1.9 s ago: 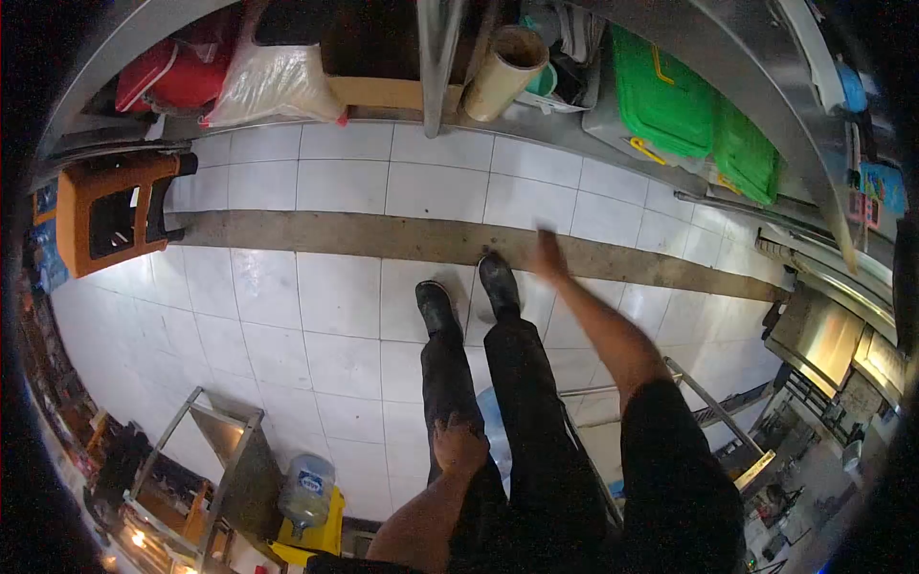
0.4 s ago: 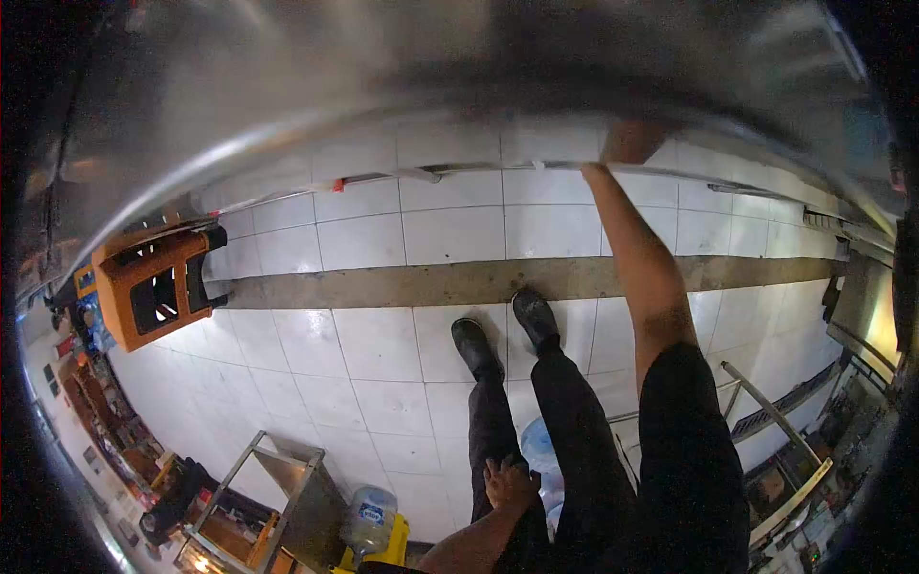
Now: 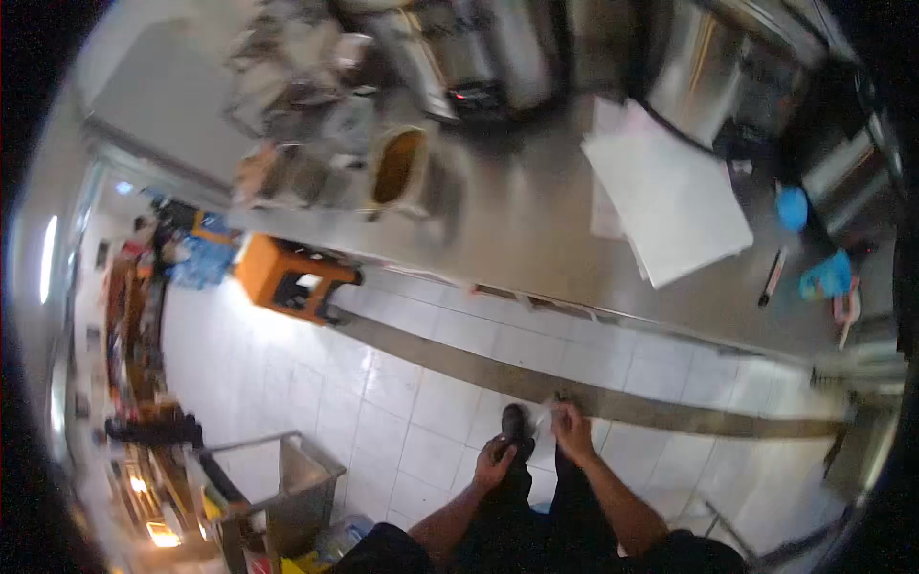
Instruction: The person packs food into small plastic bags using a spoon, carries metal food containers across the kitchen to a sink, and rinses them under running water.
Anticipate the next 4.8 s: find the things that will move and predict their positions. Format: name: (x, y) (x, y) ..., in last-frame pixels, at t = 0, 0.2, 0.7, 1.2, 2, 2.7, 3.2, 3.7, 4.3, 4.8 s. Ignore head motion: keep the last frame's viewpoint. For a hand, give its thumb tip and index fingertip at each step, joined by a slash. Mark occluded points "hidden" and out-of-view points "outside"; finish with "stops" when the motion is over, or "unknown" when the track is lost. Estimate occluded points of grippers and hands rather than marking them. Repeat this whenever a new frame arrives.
small clear plastic bag: (543, 418) (507, 489) (326, 477) (216, 406) (221, 237) (224, 196) (206, 190) (221, 173) (267, 151) (260, 136)
long black spoon: hidden hidden hidden hidden hidden (230, 158) (230, 158) (282, 178) (285, 146) (276, 170)
left hand: (513, 451)/(512, 444) (500, 483)/(513, 481) (323, 469)/(335, 457) (217, 408)/(227, 407) (219, 236)/(226, 247) (218, 189)/(220, 184) (205, 196)/(209, 176) (217, 176)/(228, 168) (260, 150)/(274, 153) (253, 139)/(265, 134)
right hand: (560, 421)/(559, 412) (517, 494)/(516, 485) (310, 491)/(303, 484) (223, 421)/(213, 407) (215, 233)/(223, 228) (229, 213)/(234, 204) (203, 194)/(212, 194) (286, 156)/(290, 150) (279, 162)/(285, 156) (268, 182)/(276, 180)

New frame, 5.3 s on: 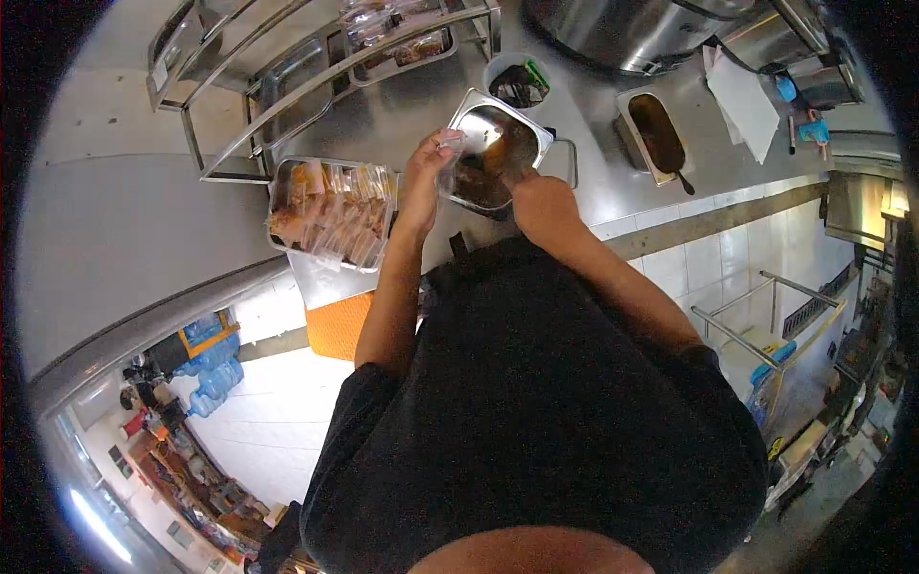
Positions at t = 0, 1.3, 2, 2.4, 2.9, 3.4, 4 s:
small clear plastic bag: (457, 146) (416, 138) (368, 172) (377, 184) (399, 166) (413, 134) (383, 137)
long black spoon: (503, 175) (487, 174) (495, 170) (505, 170) (507, 158) (460, 173) (475, 164)
left hand: (448, 151)/(458, 136) (399, 126)/(413, 119) (376, 175)/(365, 159) (401, 176)/(364, 154) (415, 167)/(379, 145) (391, 136)/(396, 121) (365, 144)/(378, 122)
right hand: (522, 203)/(513, 191) (515, 192)/(513, 192) (521, 186)/(526, 181) (527, 187)/(524, 188) (527, 171)/(528, 168) (478, 175)/(488, 169) (504, 174)/(504, 174)

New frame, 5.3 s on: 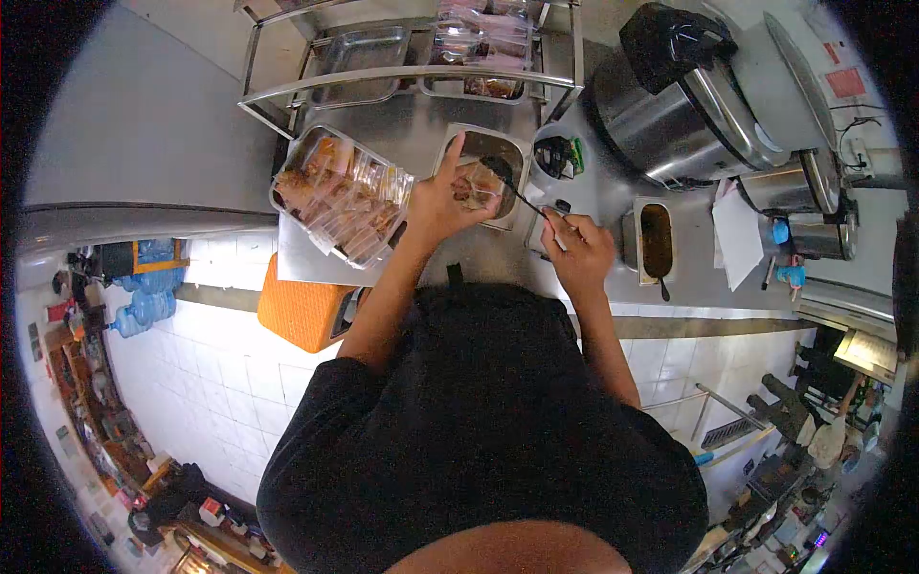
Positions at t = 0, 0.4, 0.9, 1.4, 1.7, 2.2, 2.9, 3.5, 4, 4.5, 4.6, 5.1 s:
small clear plastic bag: (474, 187) (469, 187) (445, 174) (441, 157) (450, 160) (445, 149) (460, 144) (461, 142) (448, 121) (457, 163) (467, 166) (471, 184)
long black spoon: (520, 195) (515, 197) (506, 184) (484, 191) (505, 158) (490, 196) (512, 182) (493, 207) (493, 216) (547, 187) (544, 185) (525, 192)
left hand: (496, 202)/(457, 132) (494, 200)/(446, 133) (457, 183)/(403, 137) (457, 166)/(401, 128) (464, 170)/(410, 129) (457, 160)/(407, 118) (473, 154)/(424, 112) (478, 152)/(429, 115) (464, 132)/(412, 88) (471, 175)/(429, 111) (479, 182)/(441, 117) (488, 196)/(451, 126)
right hand: (547, 228)/(549, 214) (543, 229)/(542, 213) (527, 198)/(527, 194) (511, 194)/(509, 187) (521, 174)/(525, 171) (518, 192)/(516, 185) (530, 200)/(535, 196) (511, 203)/(511, 204) (520, 220)/(518, 222) (567, 213)/(568, 202) (567, 213)/(568, 198) (560, 222)/(559, 206)

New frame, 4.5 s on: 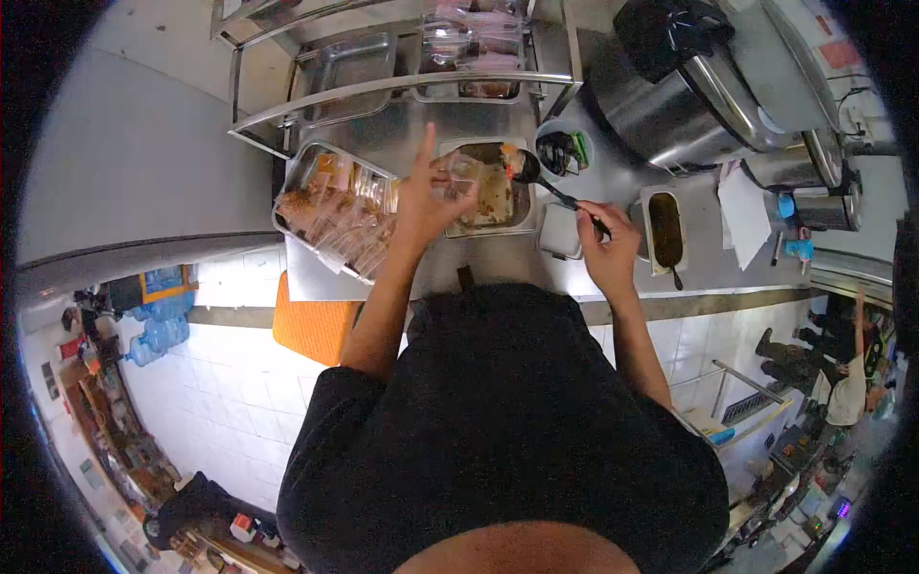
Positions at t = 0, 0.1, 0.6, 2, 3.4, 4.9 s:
small clear plastic bag: (461, 175) (472, 178) (478, 196) (452, 280) hidden hidden
long black spoon: (554, 191) (551, 190) (533, 199) (499, 212) (499, 212) hidden
square metal food pan: (485, 187) (485, 187) (485, 187) (485, 187) (485, 187) (500, 220)
narrow metal sauce pan: (663, 228) (663, 228) (663, 228) (663, 228) (663, 228) (670, 328)
metal tray of packed food bags: (339, 211) (339, 211) (339, 211) (339, 211) (324, 222) (383, 232)
left hand: (477, 186)/(427, 125) (486, 192)/(440, 129) (496, 205)/(451, 138) (432, 280)/(432, 276) (328, 265)/(324, 261) (474, 233)/(473, 216)
right hand: (578, 217)/(577, 206) (577, 218)/(577, 203) (572, 228)/(569, 212) (455, 270)/(458, 274) (363, 189)/(347, 165) (667, 352)/(667, 343)

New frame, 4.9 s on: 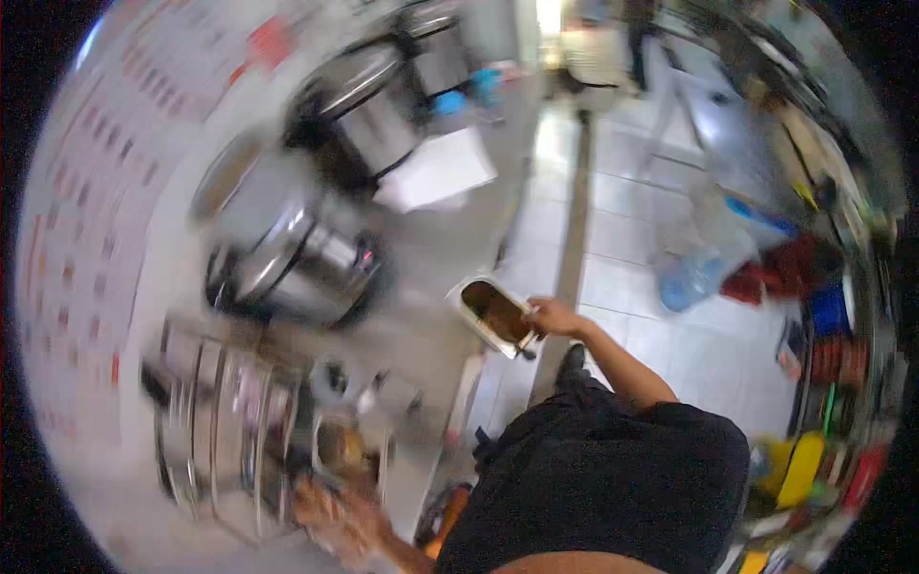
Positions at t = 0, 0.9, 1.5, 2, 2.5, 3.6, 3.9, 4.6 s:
long black spoon: hidden (600, 91) (630, 35) (639, 19) (680, 16) (704, 8) (704, 12) outside
square metal food pan: (349, 452) (602, 97) (629, 34) (639, 17) (677, 13) (703, 7) (704, 12) outside
narrow metal sauce pan: (494, 314) (634, 164) (666, 84) (682, 51) (708, 88) (725, 34) (728, 31) (717, 14)
left hand: (354, 470)/(351, 462) (575, 93)/(577, 98) (611, 33)/(613, 37) (625, 15)/(626, 19) (667, 11)/(666, 14) (696, 5)/(696, 7) (698, 10)/(697, 13) outside
right hand: (521, 317)/(520, 310) (655, 163)/(657, 167) (676, 89)/(678, 92) (688, 54)/(690, 59) (705, 90)/(710, 93) (728, 37)/(729, 39) (731, 34)/(733, 37) (721, 17)/(722, 19)

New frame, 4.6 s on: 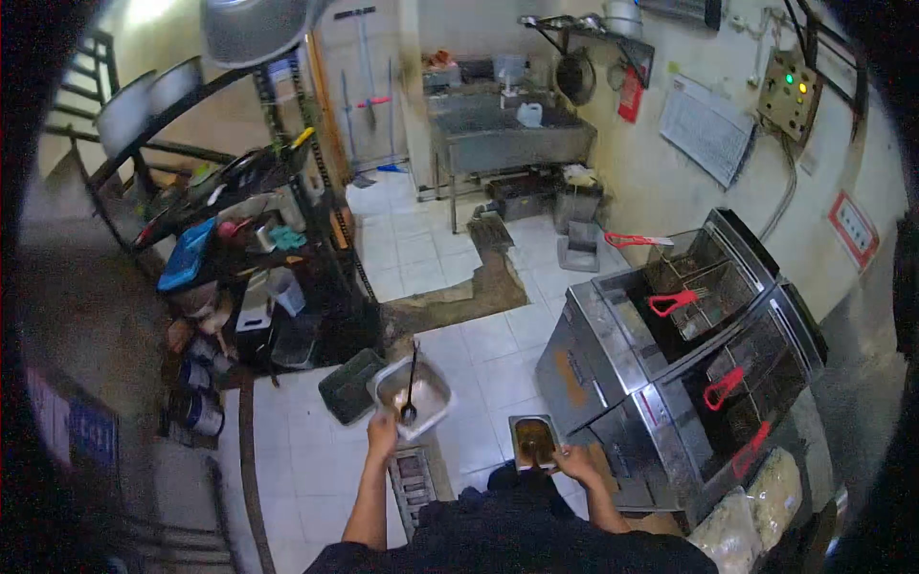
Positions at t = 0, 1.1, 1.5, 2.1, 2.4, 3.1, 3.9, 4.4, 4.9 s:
long black spoon: (412, 379) (470, 159) (480, 108) (483, 138) (489, 144) (491, 145) (491, 145) (493, 142) (494, 135)
square metal food pan: (412, 395) (472, 152) (481, 104) (482, 135) (487, 139) (491, 128) stops
narrow metal sauce pan: (534, 442) (565, 213) (546, 145) (505, 125) stops
white curved faucet spout: (508, 86) (508, 86) (508, 86) (508, 86) (508, 86) (512, 86) (503, 76) (500, 70) (500, 65)
left hand: (393, 412)/(395, 415) (458, 162)/(458, 169) (469, 113)/(471, 117) (478, 140)/(475, 145) (482, 144)/(480, 149) (470, 106)/(469, 110) (477, 128)/(473, 135) (484, 150)/(484, 154) (488, 143)/(484, 146)
right hand: (554, 453)/(557, 455) (571, 237)/(574, 241) (556, 162)/(557, 166) (518, 136)/(520, 136) (512, 142)/(513, 146) (526, 97)/(521, 102) (510, 86)/(504, 92) (502, 77)/(495, 83) (503, 70)/(501, 72)

